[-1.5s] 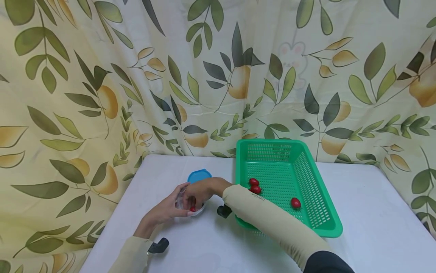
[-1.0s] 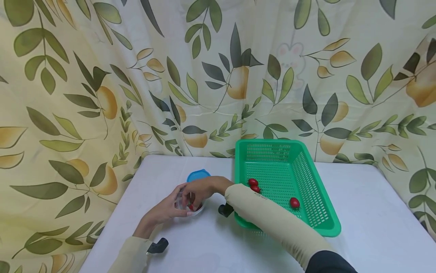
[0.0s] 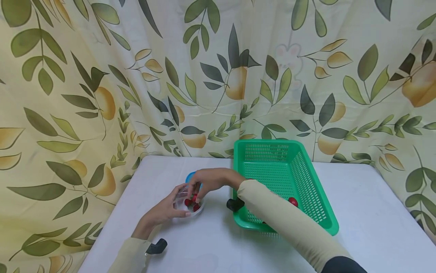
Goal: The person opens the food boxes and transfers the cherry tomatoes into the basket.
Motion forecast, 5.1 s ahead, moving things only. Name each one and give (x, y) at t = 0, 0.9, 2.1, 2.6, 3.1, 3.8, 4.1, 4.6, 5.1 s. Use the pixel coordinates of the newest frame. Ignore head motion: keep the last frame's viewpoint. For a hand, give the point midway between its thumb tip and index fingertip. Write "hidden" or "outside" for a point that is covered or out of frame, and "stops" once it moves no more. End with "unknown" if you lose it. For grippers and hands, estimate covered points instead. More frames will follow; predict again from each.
red cherry tomato: (194, 198) (206, 191) (231, 182) (242, 179) (252, 179) (263, 179) (265, 179) (266, 178) (259, 199)
right hand: (201, 200) (212, 193) (238, 183) (248, 181) (258, 180) (269, 180) (271, 181) (273, 180) (268, 179)

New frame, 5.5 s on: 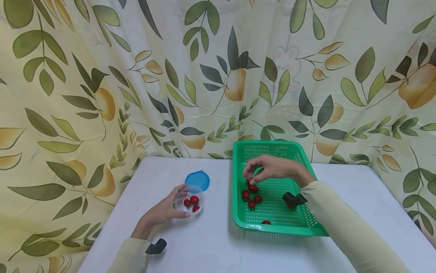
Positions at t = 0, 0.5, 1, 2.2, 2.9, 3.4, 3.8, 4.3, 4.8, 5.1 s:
red cherry tomato: (196, 208) (196, 208) (196, 208) (196, 208) (191, 208) (188, 209) (188, 206) (188, 202) (194, 197) (200, 194)
right hand: (256, 180) (239, 182) (224, 184) (202, 198) (197, 210) (195, 212) (196, 210) (195, 204) (200, 200) (206, 197)

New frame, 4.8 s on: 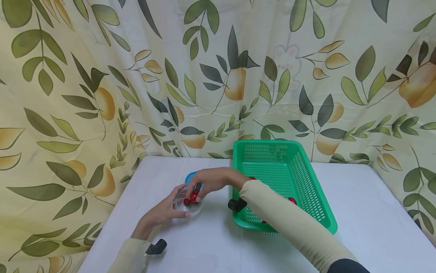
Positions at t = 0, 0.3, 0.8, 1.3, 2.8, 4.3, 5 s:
red cherry tomato: (194, 197) (200, 194) (212, 188) (226, 184) (259, 179) (297, 219) (297, 219)
right hand: (200, 200) (206, 196) (218, 190) (232, 185) (264, 181) (269, 182) (240, 183)

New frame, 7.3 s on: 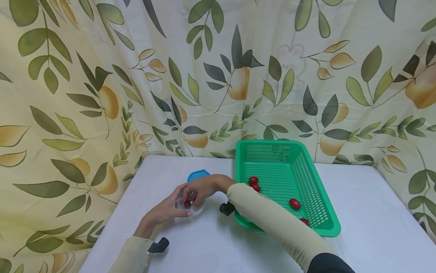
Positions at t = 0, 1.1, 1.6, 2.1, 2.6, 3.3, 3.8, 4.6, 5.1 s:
red cherry tomato: (187, 204) (188, 208) (190, 207) (193, 203) (198, 196) (207, 190) (221, 186) (240, 184) (252, 183)
right hand: (196, 205) (197, 209) (197, 210) (201, 204) (204, 198) (213, 191) (226, 188) (246, 186) (258, 186)

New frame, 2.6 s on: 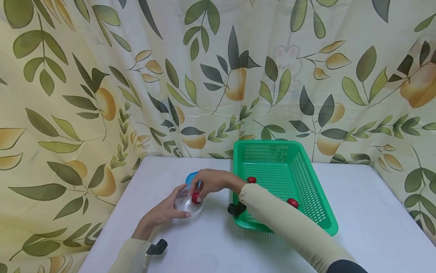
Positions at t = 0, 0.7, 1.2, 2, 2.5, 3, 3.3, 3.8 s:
red cherry tomato: (196, 196) (205, 190) (218, 187) (237, 184) (249, 183) (258, 184) (271, 210) (271, 210)
right hand: (202, 198) (211, 192) (224, 189) (243, 186) (256, 186) (265, 185) (265, 186) (247, 185)

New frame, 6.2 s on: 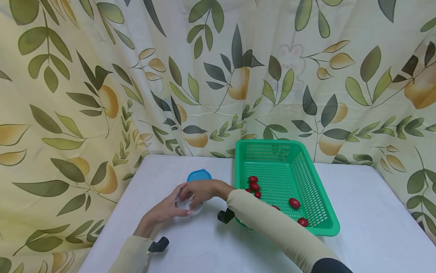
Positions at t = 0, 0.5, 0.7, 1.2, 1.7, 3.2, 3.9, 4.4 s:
red cherry tomato: (194, 204) (192, 208) (190, 208) (189, 206) (189, 206) (206, 194) (229, 187) (242, 184)
right hand: (194, 204) (196, 207) (196, 210) (197, 211) (197, 210) (212, 197) (235, 189) (247, 186)

